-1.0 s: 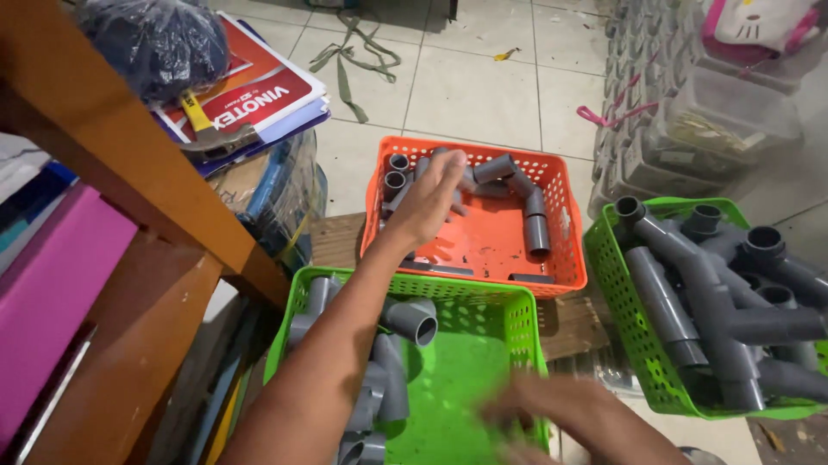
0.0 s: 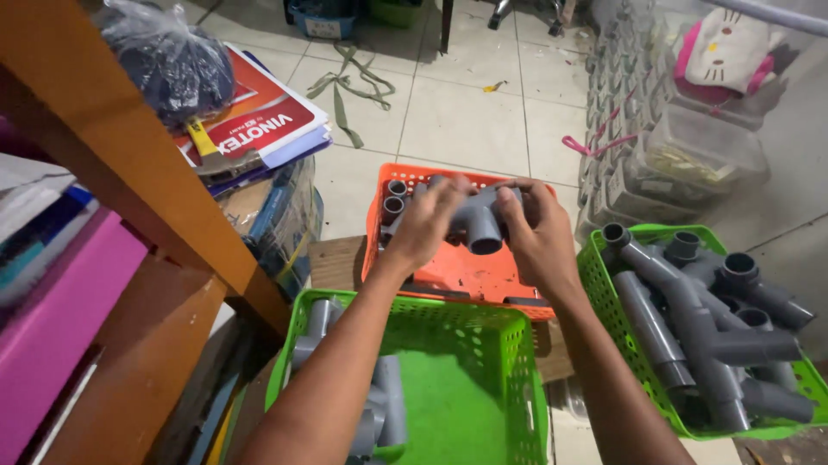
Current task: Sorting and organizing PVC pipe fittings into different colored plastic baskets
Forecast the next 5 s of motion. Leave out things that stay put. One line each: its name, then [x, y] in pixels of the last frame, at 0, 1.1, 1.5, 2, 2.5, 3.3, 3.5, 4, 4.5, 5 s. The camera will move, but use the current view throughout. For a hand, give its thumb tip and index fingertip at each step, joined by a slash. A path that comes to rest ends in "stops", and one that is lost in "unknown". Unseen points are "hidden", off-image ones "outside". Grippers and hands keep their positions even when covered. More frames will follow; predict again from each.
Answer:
gray PVC tee fitting: [479, 217] [455, 205] [463, 221] [472, 238] [470, 235] [449, 220] [448, 219] [450, 220] [458, 233] [450, 224]
short gray PVC pipe: hidden [509, 259] [499, 260] [520, 226] [498, 224] [445, 184] [444, 185] [443, 185] [454, 196] [443, 187]
small gray PVC pipe piece: [525, 226] [525, 226] [525, 226] hidden hidden [508, 253] [504, 255] [496, 261] [477, 293] [474, 288]
gray PVC elbow fitting: [513, 210] [513, 210] [513, 210] [513, 210] [513, 210] [513, 210] [511, 221] [509, 226] [506, 239] [506, 239]
left hand: [467, 188]/[476, 192] [466, 216]/[453, 186] [483, 237]/[469, 205] [484, 257]/[483, 226] [486, 250]/[480, 220] [450, 199]/[439, 168] [450, 197]/[438, 168] [450, 196]/[434, 169] [459, 209]/[446, 181] [452, 200]/[434, 172]
right hand: [507, 193]/[502, 183] [501, 266]/[503, 235] [493, 270]/[494, 238] [523, 229]/[530, 206] [523, 226]/[507, 192] [495, 262]/[509, 227] [492, 255]/[496, 238] [487, 277]/[489, 237] [496, 243]/[497, 232] [476, 299]/[474, 289]

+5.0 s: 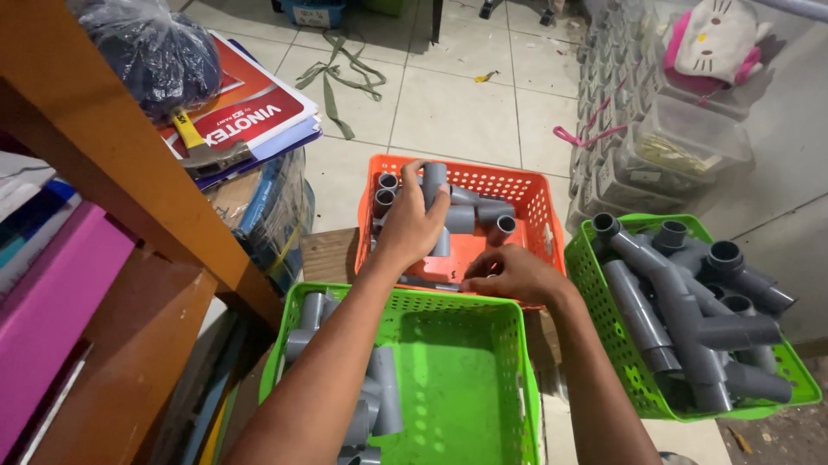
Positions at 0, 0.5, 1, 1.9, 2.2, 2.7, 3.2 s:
gray PVC tee fitting: [442, 213] [438, 210] [440, 215] [446, 223] [460, 219] [474, 228] [465, 209]
short gray PVC pipe: [435, 176] [429, 174] [432, 179] [436, 189] [437, 190] [443, 214] [437, 215]
small gray PVC pipe piece: [466, 277] [464, 273] [486, 229] [480, 226] [487, 201] [492, 192] [444, 178]
left hand: [444, 189]/[426, 161] [439, 187]/[419, 159] [441, 189]/[423, 163] [448, 202]/[427, 176] [451, 200]/[429, 182] [478, 225]/[465, 173] [475, 214]/[441, 166]
right hand: [468, 288]/[466, 278] [469, 274]/[467, 263] [487, 236]/[490, 214] [484, 238]/[483, 203] [470, 268]/[503, 189] [491, 254]/[510, 174] [510, 228]/[501, 195]

